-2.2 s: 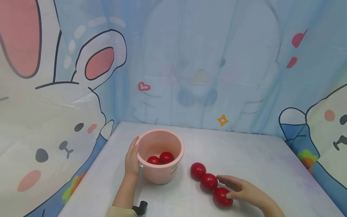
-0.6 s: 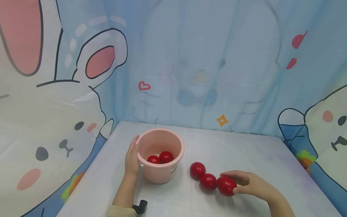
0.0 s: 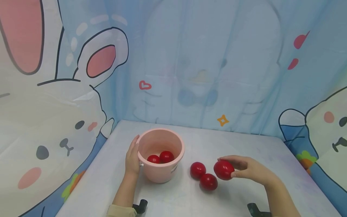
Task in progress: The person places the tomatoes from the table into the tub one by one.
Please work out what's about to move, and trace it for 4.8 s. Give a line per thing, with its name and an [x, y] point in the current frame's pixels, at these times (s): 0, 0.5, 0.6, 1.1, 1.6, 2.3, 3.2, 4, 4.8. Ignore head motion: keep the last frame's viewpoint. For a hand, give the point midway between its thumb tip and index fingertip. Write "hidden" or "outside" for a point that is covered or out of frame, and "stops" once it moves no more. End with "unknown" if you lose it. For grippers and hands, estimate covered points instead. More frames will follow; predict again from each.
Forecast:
red tomato: [224, 169] [221, 157] [219, 156] [212, 147] [196, 140] [179, 134] [163, 137] [161, 149] [171, 155]
right hand: [232, 164] [230, 153] [229, 151] [222, 143] [206, 136] [189, 130] [170, 133] [168, 143] [180, 136]

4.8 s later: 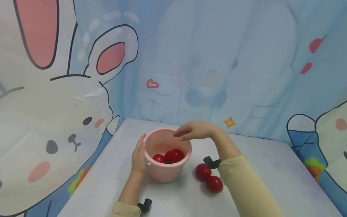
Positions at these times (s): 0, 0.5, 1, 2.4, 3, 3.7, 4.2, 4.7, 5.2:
red tomato: [214, 184] [214, 184] [214, 184] [214, 185] [214, 184] [221, 166] [225, 149] [220, 139] [202, 135]
right hand: [187, 137] [202, 139] [216, 147] [222, 177] [223, 179] [230, 162] [235, 146] [230, 136] [211, 132]

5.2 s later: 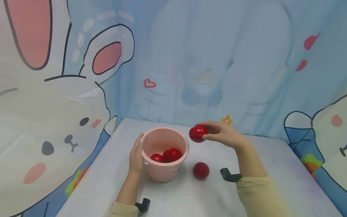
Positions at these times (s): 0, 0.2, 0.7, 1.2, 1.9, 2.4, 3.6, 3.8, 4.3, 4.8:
red tomato: [198, 134] [192, 133] [182, 132] [172, 131] [164, 134] [159, 141] [157, 149] stops
right hand: [208, 131] [201, 130] [192, 129] [182, 128] [173, 132] [167, 137] [178, 130] [186, 128] [207, 133] [212, 153]

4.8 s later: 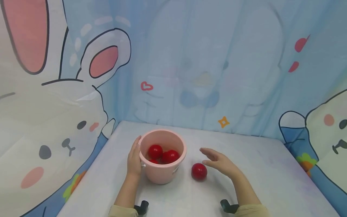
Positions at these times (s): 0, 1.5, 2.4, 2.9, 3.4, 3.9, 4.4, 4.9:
red tomato: [199, 172] [203, 153] [198, 131] [181, 130] [168, 130] [162, 140] [164, 144] [166, 144]
right hand: [209, 154] [211, 149] [206, 127] [189, 126] [176, 127] [169, 137] [170, 143] [171, 139]

